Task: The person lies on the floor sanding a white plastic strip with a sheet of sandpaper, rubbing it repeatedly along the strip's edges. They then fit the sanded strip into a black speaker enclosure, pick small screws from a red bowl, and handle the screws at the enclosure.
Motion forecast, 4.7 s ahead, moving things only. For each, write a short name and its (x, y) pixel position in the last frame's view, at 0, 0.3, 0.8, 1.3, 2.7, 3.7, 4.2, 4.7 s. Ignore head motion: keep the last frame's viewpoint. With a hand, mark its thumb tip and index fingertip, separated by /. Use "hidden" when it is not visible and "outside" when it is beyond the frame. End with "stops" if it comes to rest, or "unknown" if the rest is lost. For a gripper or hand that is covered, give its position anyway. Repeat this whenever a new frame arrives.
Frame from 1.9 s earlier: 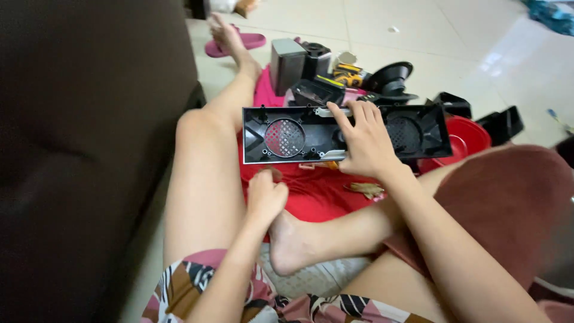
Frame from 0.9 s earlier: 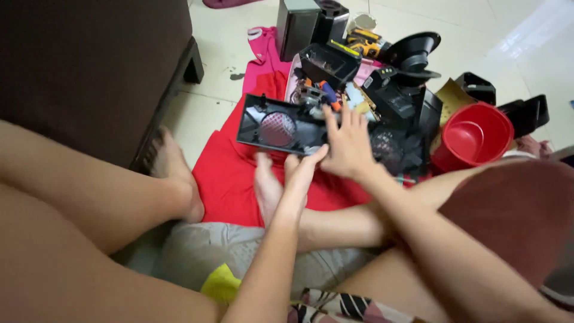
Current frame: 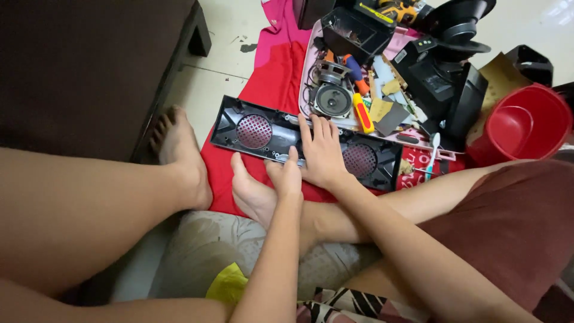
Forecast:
long black speaker panel: (306, 144) (305, 139) (307, 137) (267, 129) (267, 118) stops
red oval plastic bowl: (526, 125) (526, 125) (526, 125) (526, 125) (526, 125) (520, 126) (535, 66) (348, 88)
left hand: (296, 143)/(278, 146) (294, 141)/(275, 146) (288, 143)/(269, 151) (248, 128)/(233, 138) (258, 129)/(223, 128) (299, 126)/(286, 105) (295, 132)/(284, 103) (322, 100)/(301, 107)
right hand: (293, 157)/(301, 115) (292, 150)/(297, 110) (293, 152)/(298, 107) (348, 153)/(364, 143) (351, 150)/(354, 140) (493, 122)/(462, 123) (492, 95)/(485, 85) (354, 137)/(342, 136)

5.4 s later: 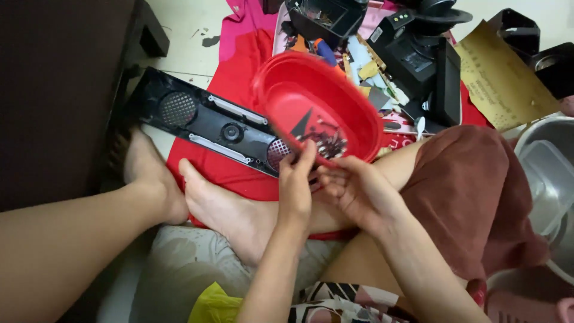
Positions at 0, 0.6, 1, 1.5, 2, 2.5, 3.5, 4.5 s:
red oval plastic bowl: (318, 109) (319, 121) (325, 129) (316, 129) (326, 136) (339, 144) (367, 158) (374, 165)
left hand: (319, 136)/(301, 151) (311, 140)/(291, 139) (305, 136)/(295, 139) (294, 140)/(297, 139) (297, 149)/(306, 142) (303, 143)/(304, 145) (321, 155)/(335, 157) (336, 152)/(339, 148)
right hand: (340, 153)/(324, 164) (363, 146)/(369, 129) (325, 181)/(326, 178) (331, 134)/(321, 127) (339, 158)/(329, 149) (366, 165)/(359, 153) (356, 168)/(349, 155) (339, 171)/(330, 157)

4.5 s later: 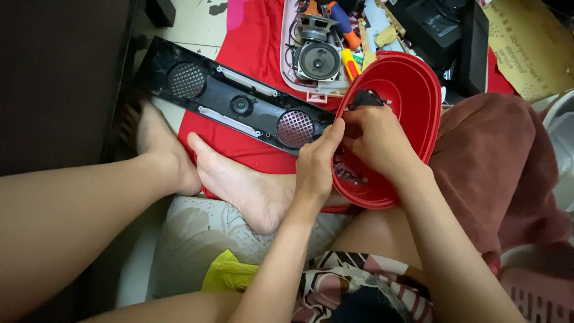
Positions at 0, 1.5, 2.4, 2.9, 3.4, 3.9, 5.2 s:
red oval plastic bowl: (387, 129) (394, 129) (394, 131) (395, 129) (397, 131) stops
left hand: (345, 117)/(349, 115) (352, 119)/(353, 123) (357, 121)/(353, 125) (354, 118)/(357, 123) (348, 128)/(359, 130) (349, 128)/(361, 136) (354, 130)/(361, 132)
right hand: (349, 141)/(339, 126) (370, 153)/(362, 142) (357, 175)/(353, 168) (359, 168)/(359, 167) (361, 175)/(355, 166) (359, 177)/(355, 171) (394, 152)/(385, 145)

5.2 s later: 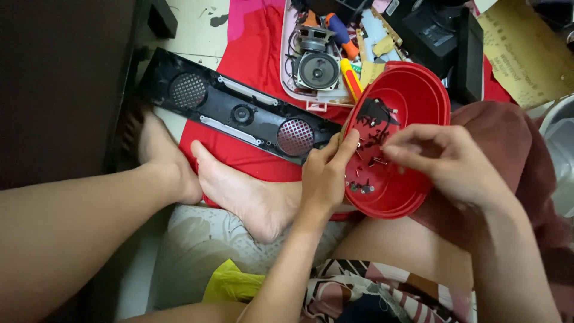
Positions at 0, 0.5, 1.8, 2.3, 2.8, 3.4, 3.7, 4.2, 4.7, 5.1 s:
left hand: (351, 136)/(358, 138) (352, 134)/(359, 139) (360, 137)/(356, 138) (357, 137)/(359, 141) (356, 136)/(358, 148) (353, 135)/(359, 139) (354, 135)/(361, 139) (353, 137)/(360, 143) (369, 134)/(346, 133) (371, 135)/(346, 134)
right hand: (391, 156)/(382, 150) (386, 164)/(384, 153) (405, 175)/(383, 160) (386, 182)/(379, 175) (379, 157)/(378, 148) (422, 140)/(419, 129) (382, 178)/(382, 177) (381, 134)/(383, 127) (370, 124)/(371, 117) (372, 127)/(370, 118)

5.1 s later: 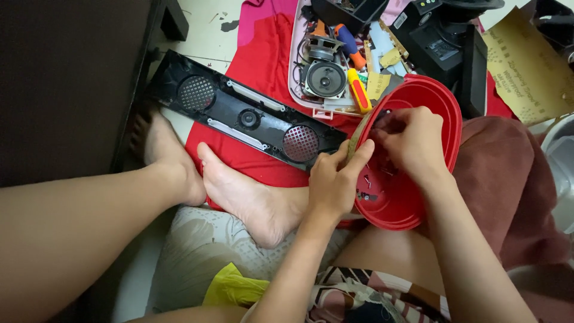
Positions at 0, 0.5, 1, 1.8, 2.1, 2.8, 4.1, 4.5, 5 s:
red oval plastic bowl: (405, 152) (405, 151) (404, 151) (407, 153) (410, 154) (407, 153) (399, 119) (429, 51) (441, 40)
left hand: (381, 145)/(354, 142) (380, 146)/(354, 143) (380, 145)/(353, 143) (363, 147)/(369, 151) (366, 148)/(371, 155) (383, 146)/(356, 142) (348, 118)/(359, 135) (391, 46)/(390, 82) (424, 51)/(390, 68)
right hand: (379, 136)/(377, 128) (379, 136)/(371, 125) (379, 136)/(368, 125) (454, 120)/(458, 135) (432, 147)/(434, 165) (392, 131)/(395, 128) (499, 111)/(487, 120) (464, 130)/(452, 118) (481, 121)/(464, 112)

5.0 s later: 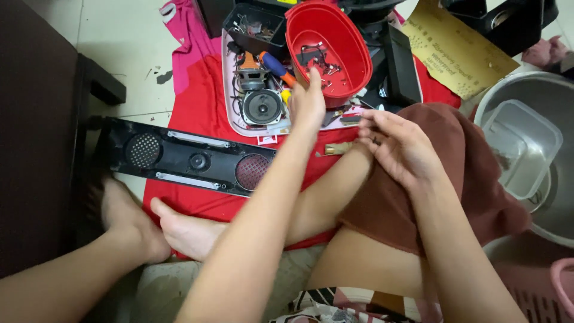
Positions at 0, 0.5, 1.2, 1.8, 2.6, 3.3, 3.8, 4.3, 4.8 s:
brown towel: (444, 178) (406, 188) (410, 182) (406, 179) (437, 163) (401, 191) (402, 185) stops
bunch of small black screws: hidden (403, 134) (429, 149) hidden hidden (423, 159) (331, 174) (239, 188) (227, 195)
left hand: (317, 67)/(303, 85) (358, 183)/(364, 166) (369, 184)/(362, 189) (357, 183)/(334, 150) (438, 176)/(430, 141) (302, 180)/(286, 162) (295, 135)/(322, 121) (195, 164)/(246, 134) (200, 164)/(231, 142)
right hand: (380, 117)/(366, 112) (419, 100)/(396, 86) (462, 117)/(440, 95) (432, 140)/(427, 112) (476, 127)/(442, 130) (472, 131)/(421, 107) (314, 157)/(276, 139) (236, 189)/(227, 176) (208, 191)/(199, 183)

